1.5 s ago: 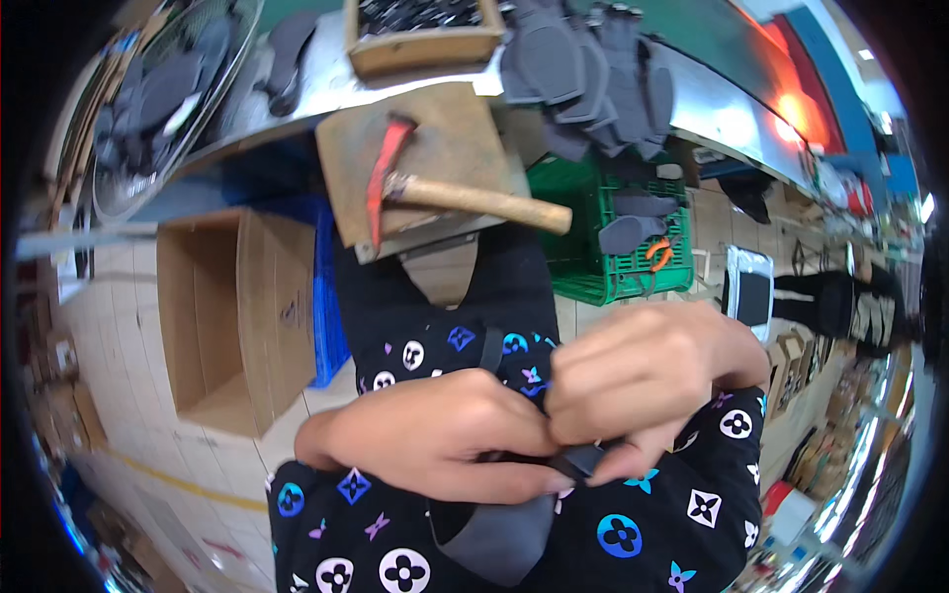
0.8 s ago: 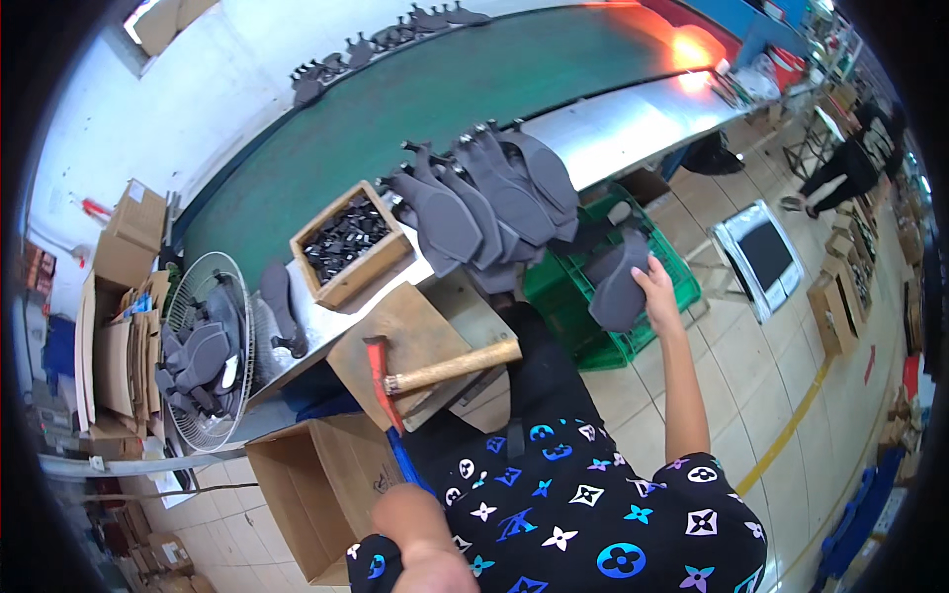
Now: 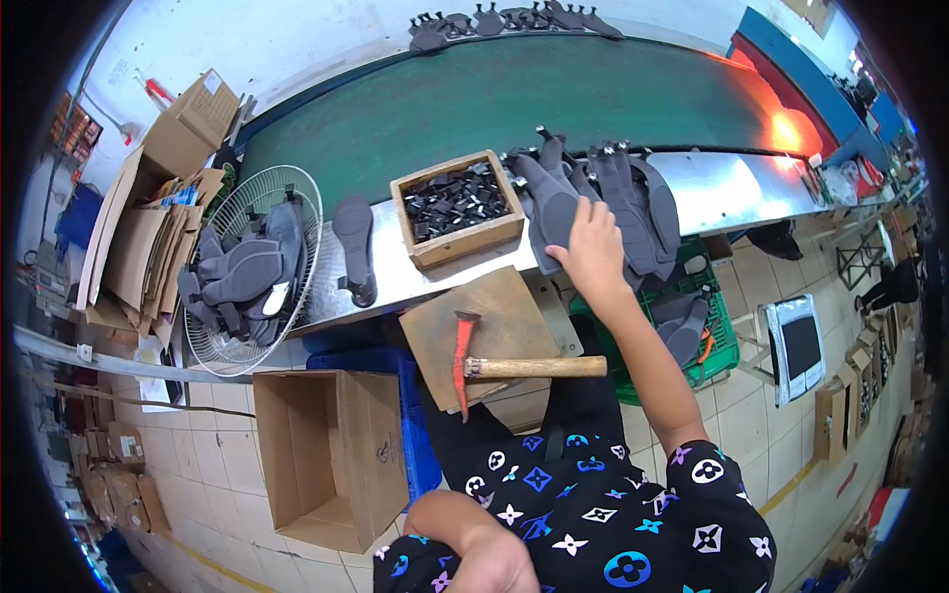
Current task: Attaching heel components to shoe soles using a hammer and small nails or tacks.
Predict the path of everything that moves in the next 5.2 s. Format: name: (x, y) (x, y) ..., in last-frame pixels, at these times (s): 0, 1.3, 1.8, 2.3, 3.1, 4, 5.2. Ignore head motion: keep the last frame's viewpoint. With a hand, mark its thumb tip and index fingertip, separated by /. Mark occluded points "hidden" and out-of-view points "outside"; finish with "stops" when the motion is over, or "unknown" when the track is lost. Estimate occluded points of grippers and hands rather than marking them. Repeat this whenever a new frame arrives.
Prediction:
red-headed hammer with wooden handle: (507, 368) hidden (513, 367) (718, 382) (688, 372) (677, 350) (645, 354)
dark gray heeled shoe sole: (549, 199) (498, 345) (444, 435) (464, 379) (462, 366) stops
left hand: outside (509, 412)/(453, 292) (405, 401)/(386, 369) (435, 325)/(402, 299) (432, 204)/(435, 194) (432, 199)/(423, 194) (547, 413)/(530, 383)
right hand: (555, 243)/(581, 202) (637, 408)/(587, 359) (558, 386)/(549, 356) (686, 391)/(684, 401) (678, 361)/(670, 350) (659, 335)/(653, 319) (561, 413)/(551, 393)

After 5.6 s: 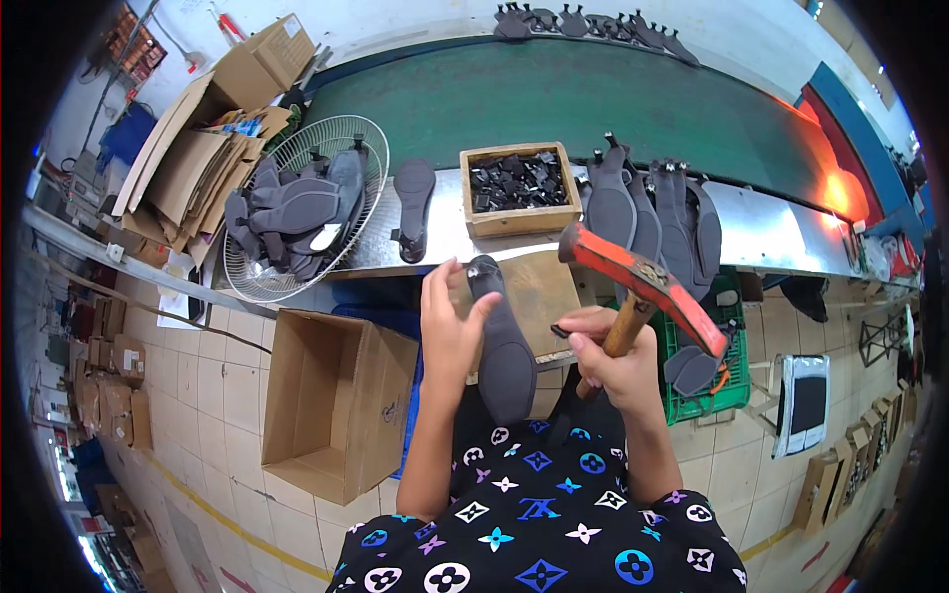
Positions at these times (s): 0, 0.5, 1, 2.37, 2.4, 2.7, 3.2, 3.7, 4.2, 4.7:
red-headed hammer with wooden handle: (632, 308) (547, 261) (535, 286) (585, 271) (589, 275) (576, 304) (564, 303) (647, 295) (728, 344) (584, 287)
dark gray heeled shoe sole: (501, 338) (549, 358) (551, 370) (548, 360) (549, 361) (549, 365) (548, 364) (548, 359) (547, 359) (564, 437)
small black heel tip: (560, 329) (517, 280) hidden (529, 283) (530, 283) (530, 283) (530, 284) (530, 284) (527, 283) (551, 353)
left hand: (496, 295)/(456, 262) (530, 293)/(518, 280) (525, 302)/(524, 284) (537, 297)/(534, 279) (539, 297)/(536, 279) (533, 297)/(531, 279) (534, 299)/(532, 282) (542, 325)/(489, 246) (537, 326)/(490, 247) (550, 384)/(555, 371)
right hand: (575, 338)/(567, 322) (533, 283)/(530, 268) (561, 293)/(542, 273) (569, 306)/(566, 285) (573, 315)/(571, 293) (579, 345)/(585, 292) (570, 344)/(569, 294) (623, 357)/(629, 309) (616, 380)/(614, 330) (596, 315)/(596, 270)

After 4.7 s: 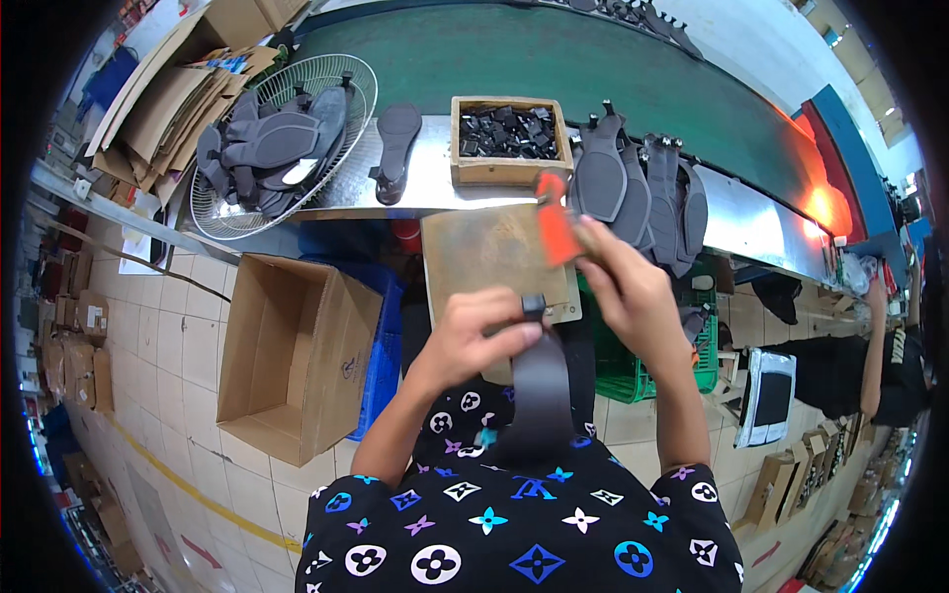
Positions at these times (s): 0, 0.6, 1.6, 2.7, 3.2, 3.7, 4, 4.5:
red-headed hammer with wooden handle: (575, 237) (528, 287) (528, 287) (593, 286) (634, 288) (648, 307) (644, 325) (570, 319)
dark gray heeled shoe sole: (540, 397) (549, 460) (554, 458) (453, 292) (475, 288) (454, 293) (464, 311) (474, 300)
small black heel tip: (534, 304) (576, 382) (580, 385) (421, 209) (464, 195) (452, 194) (450, 213) hidden
left hand: (531, 337)/(536, 325) (572, 417)/(587, 442) (568, 418)/(584, 444) (440, 213)/(445, 220) (479, 205)/(472, 216) (466, 205)/(463, 215) (465, 221)/(463, 233) (426, 209)/(444, 221)
right hand: (586, 267)/(591, 220) (603, 375)/(546, 376) (627, 355)/(555, 396) (575, 316)/(590, 325) (605, 311)/(602, 327) (616, 323)/(605, 336) (609, 341)/(604, 354) (524, 356)/(543, 330)

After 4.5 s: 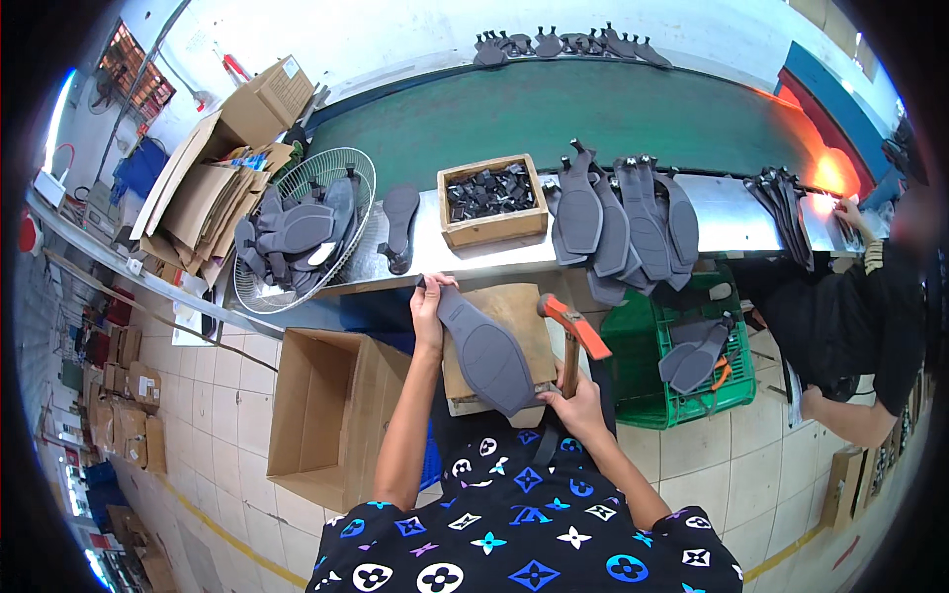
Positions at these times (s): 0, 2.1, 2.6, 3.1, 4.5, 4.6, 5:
red-headed hammer with wooden handle: (572, 353) (585, 310) (589, 249) (501, 335) (516, 348) stops
dark gray heeled shoe sole: (482, 350) hidden (527, 364) (532, 493) (546, 491) (544, 490) (549, 497)
small black heel tip: hidden hidden (506, 290) (537, 425) (560, 433) (558, 430) (564, 438)
right hand: (538, 395)/(553, 369) (578, 349)/(584, 340) (593, 297)/(609, 302) (542, 352)/(528, 317) (591, 402)/(541, 441) (587, 401)/(541, 442) (591, 408)/(546, 445)

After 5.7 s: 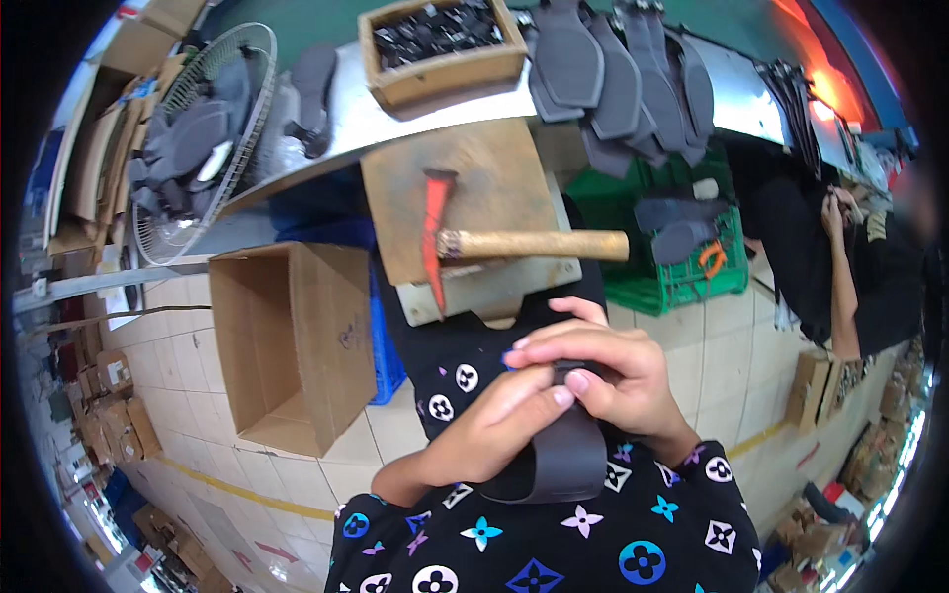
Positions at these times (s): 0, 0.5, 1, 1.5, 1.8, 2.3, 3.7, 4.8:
dark gray heeled shoe sole: (565, 452) (561, 436) (558, 438) (577, 375) (450, 280) (552, 241) (551, 206) (323, 94)
small black heel tip: (572, 366) (557, 346) (556, 352) (496, 208) (451, 113) (573, 40) hidden hidden
left hand: (564, 390)/(588, 396) (554, 377)/(576, 386) (554, 378)/(573, 378) (552, 416)/(576, 364) (445, 301)/(457, 250) (519, 309)/(537, 218) (399, 199)/(408, 189) (331, 99)/(326, 92)
right hand: (567, 385)/(531, 361) (590, 358)/(524, 334) (564, 367)/(524, 342) (645, 276)/(629, 231) (637, 251)/(621, 214) (640, 217)/(595, 197) (599, 247)/(576, 166) (675, 136)/(658, 126)

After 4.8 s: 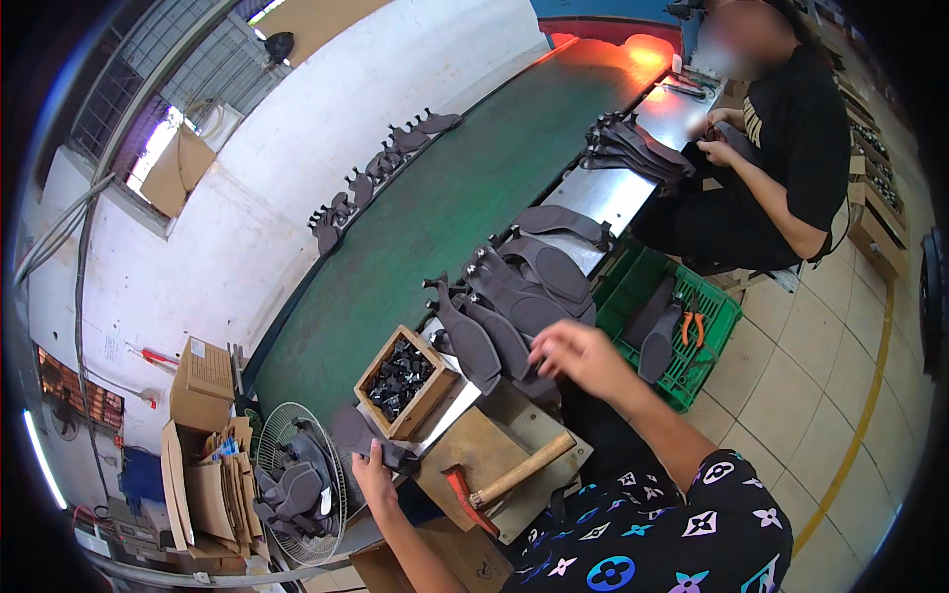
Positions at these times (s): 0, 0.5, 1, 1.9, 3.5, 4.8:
dark gray heeled shoe sole: (564, 222) (560, 221) (556, 424) (414, 493) (329, 456) (437, 448)
left hand: (374, 442)/(369, 437) (375, 437)/(355, 432) (469, 481)/(463, 410) (391, 503)/(396, 481) (342, 483)/(326, 467) (512, 530)/(501, 529)
right hand: (547, 348)/(537, 348) (596, 237)/(603, 225) (581, 284)/(568, 271) (544, 506)/(552, 475) (532, 468)/(527, 459) (557, 496)/(511, 483)

